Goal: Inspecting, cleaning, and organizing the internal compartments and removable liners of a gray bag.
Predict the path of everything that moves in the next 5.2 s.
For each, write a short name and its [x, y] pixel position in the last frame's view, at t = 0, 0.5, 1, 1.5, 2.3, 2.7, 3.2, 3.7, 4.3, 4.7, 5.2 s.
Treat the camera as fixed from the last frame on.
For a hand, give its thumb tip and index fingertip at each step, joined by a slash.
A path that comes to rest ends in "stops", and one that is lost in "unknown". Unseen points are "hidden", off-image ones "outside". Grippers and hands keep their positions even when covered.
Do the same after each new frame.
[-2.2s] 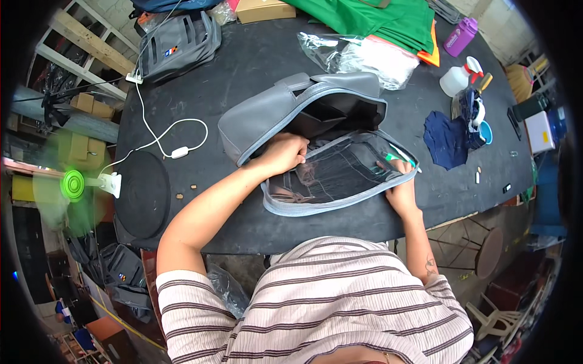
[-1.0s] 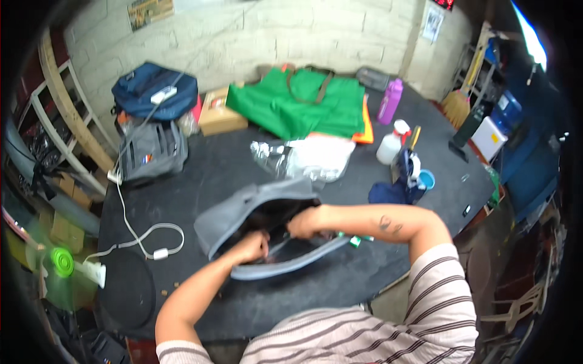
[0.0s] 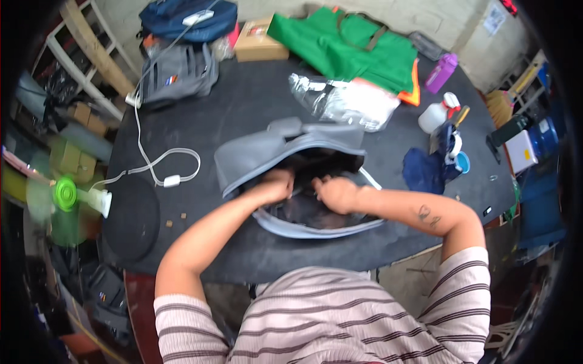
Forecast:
gray bag with clear flap: [299, 177] [293, 184] [290, 181] [288, 181] [289, 183] [288, 189] [287, 187] [290, 184] [297, 186] [305, 188] [301, 185]
green lighter: [376, 199] [376, 199] [376, 199] [376, 199] [376, 199] [376, 199] [376, 199] [376, 199] [376, 199] [376, 199] [383, 187]
left hand: [290, 189]/[290, 182] [285, 191]/[287, 191] [284, 190]/[285, 188] [284, 191]/[285, 188] [280, 190]/[282, 190] [274, 195]/[275, 195] [275, 196]/[274, 195] [279, 193]/[278, 193] [240, 228]/[241, 210] [286, 246]/[277, 162] [282, 239]/[277, 153]
right hand: [326, 198]/[318, 184] [319, 200]/[316, 192] [316, 195]/[309, 186] [312, 194]/[304, 188] [322, 192]/[318, 188] [306, 202]/[302, 196] [298, 201]/[292, 196] [314, 193]/[312, 188] [330, 186]/[326, 178] [404, 179]/[404, 174] [382, 190]/[387, 181]

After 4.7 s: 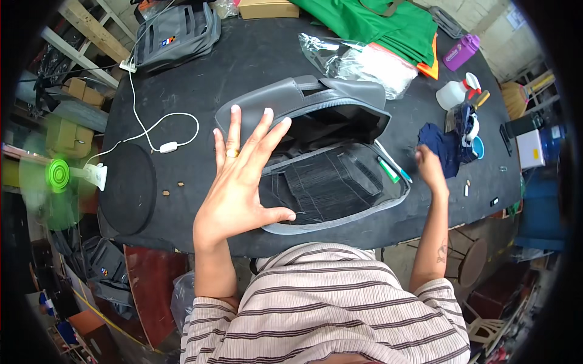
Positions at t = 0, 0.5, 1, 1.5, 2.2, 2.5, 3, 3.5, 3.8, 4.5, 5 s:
gray bag with clear flap: [314, 153] [309, 149] [307, 148] [308, 147] [306, 147] [307, 150] [303, 144] [311, 150] [306, 121] [311, 132] [314, 124]
dark green thread snips: hidden hidden hidden hidden hidden hidden hidden hidden hidden [406, 151] [404, 169]
green lighter: [388, 170] [390, 158] [357, 156] [320, 153] [292, 164] [290, 164] [291, 156] [337, 161] [372, 166] hidden hidden
left hand: [290, 219]/[284, 123] [286, 210]/[284, 112] [295, 217]/[291, 116] [294, 201]/[285, 107] [283, 210]/[282, 112] [287, 214]/[280, 114] [277, 163]/[272, 114] [299, 153]/[311, 155] [299, 136]/[314, 133] [311, 153]/[317, 145] [310, 137]/[310, 139]
right hand: [417, 152]/[418, 146] [393, 160]/[399, 151] [328, 159]/[342, 154] [333, 156]/[334, 140] [297, 171]/[307, 158] [298, 167]/[297, 152] [291, 168]/[296, 152] [355, 205]/[358, 163] [369, 183]/[367, 160] [391, 170]/[401, 159] [406, 161]/[412, 158]

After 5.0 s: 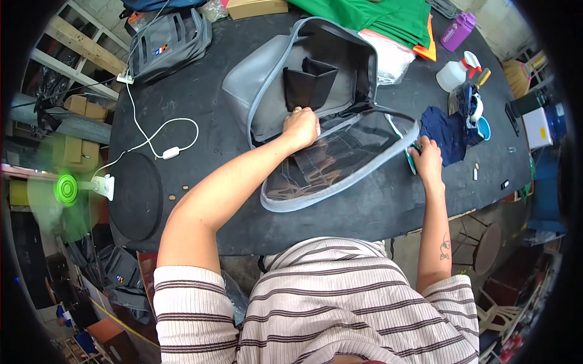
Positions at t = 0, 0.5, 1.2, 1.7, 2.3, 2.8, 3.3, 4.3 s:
gray bag with clear flap: [317, 116] [322, 129] [321, 122] [321, 119] [321, 118] [323, 118] [318, 112] [320, 129]
dark green thread snips: [412, 157] [425, 146] [355, 124] [335, 127] [334, 127] [334, 127] [330, 127] [327, 137]
left hand: [313, 129]/[313, 132] [325, 144]/[326, 136] [318, 129]/[317, 129] [322, 127]/[321, 128] [323, 126]/[321, 127] [323, 127]/[322, 127] [318, 126]/[316, 127] [310, 140]/[310, 139]
right hand: [413, 149]/[419, 145] [424, 147]/[429, 142] [359, 130]/[364, 119] [347, 139]/[345, 125] [343, 137]/[342, 124] [342, 135]/[343, 121] [342, 136]/[338, 123] [343, 140]/[337, 134]

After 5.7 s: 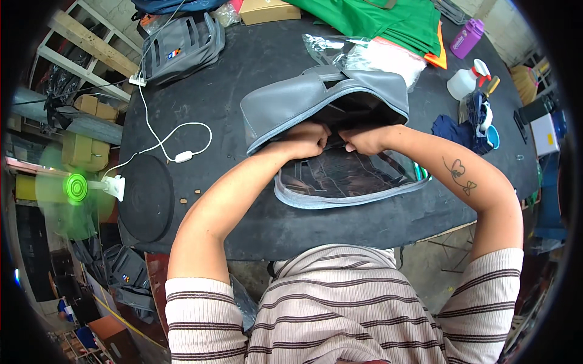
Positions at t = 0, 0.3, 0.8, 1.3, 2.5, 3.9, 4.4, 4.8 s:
dark green thread snips: [339, 144] [335, 145] [333, 144] [336, 144] [339, 142] hidden hidden [436, 177]
green lighter: [424, 171] [424, 171] [424, 171] [424, 171] [424, 171] hidden [421, 162] [355, 158]
left hand: [319, 149]/[319, 148] [319, 151]/[318, 148] [319, 145]/[319, 142] [321, 145]/[321, 143] [319, 149]/[317, 148] [315, 131]/[313, 134] [324, 117]/[325, 118] [311, 103]/[322, 96]
right hand: [346, 149]/[344, 140] [343, 151]/[340, 141] [342, 151]/[341, 142] [340, 149]/[340, 140] [346, 144]/[342, 132] [428, 165]/[431, 162] [419, 169]/[428, 163] [369, 165]/[358, 152]

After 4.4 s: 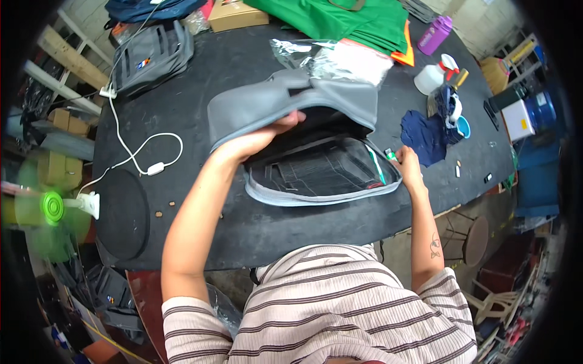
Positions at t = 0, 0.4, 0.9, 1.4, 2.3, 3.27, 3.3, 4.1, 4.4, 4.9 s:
gray bag with clear flap: [305, 136] [294, 128] [297, 132] [298, 131] [298, 132] [302, 130] [302, 130] [296, 131] [293, 132] [300, 136]
green lighter: [392, 157] [326, 156] [300, 145] [302, 145] [304, 146] [298, 104] [299, 101] [288, 95] [291, 98] [407, 104]
left hand: [293, 120]/[294, 121] [279, 107]/[290, 100] [278, 107]/[283, 94] [282, 107]/[287, 107] [281, 106]/[287, 101] [289, 145]/[290, 142] [290, 145]/[291, 142] [291, 146]/[291, 138] [280, 140]/[280, 140] [281, 139]/[281, 139]
right hand: [390, 164]/[399, 157] [340, 163]/[329, 152] [299, 156]/[303, 140] [302, 154]/[305, 140] [303, 155]/[307, 141] [302, 114]/[282, 91] [301, 112]/[283, 89] [287, 105]/[278, 86] [287, 107]/[277, 86] [398, 112]/[396, 102]

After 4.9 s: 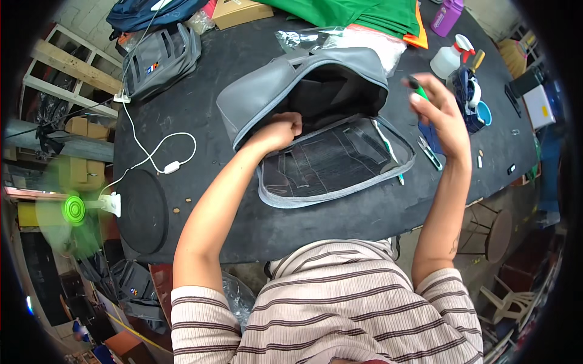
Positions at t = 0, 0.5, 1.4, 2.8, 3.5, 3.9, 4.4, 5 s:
gray bag with clear flap: [314, 127] [317, 111] [326, 107] [319, 109] [313, 116] [307, 116] [316, 118] [308, 111]
dark green thread snips: [430, 153] [430, 153] [443, 106] [308, 122] [309, 125] hidden hidden hidden
green lighter: [418, 90] [421, 123] [421, 161] [421, 161] [421, 161] [421, 161] [421, 161] hidden
left hand: [295, 131]/[295, 131] [311, 102]/[310, 103] [312, 103]/[313, 105] [307, 106]/[307, 106] [303, 111]/[306, 111] [301, 115]/[301, 114] [300, 125]/[300, 123] [300, 124]/[298, 124]
right hand: [411, 99]/[409, 89] [396, 154]/[402, 149] [449, 100]/[443, 98] [328, 132]/[323, 118] [328, 131]/[321, 122] [329, 126]/[329, 127] [329, 116]/[331, 112] [322, 129]/[322, 124]

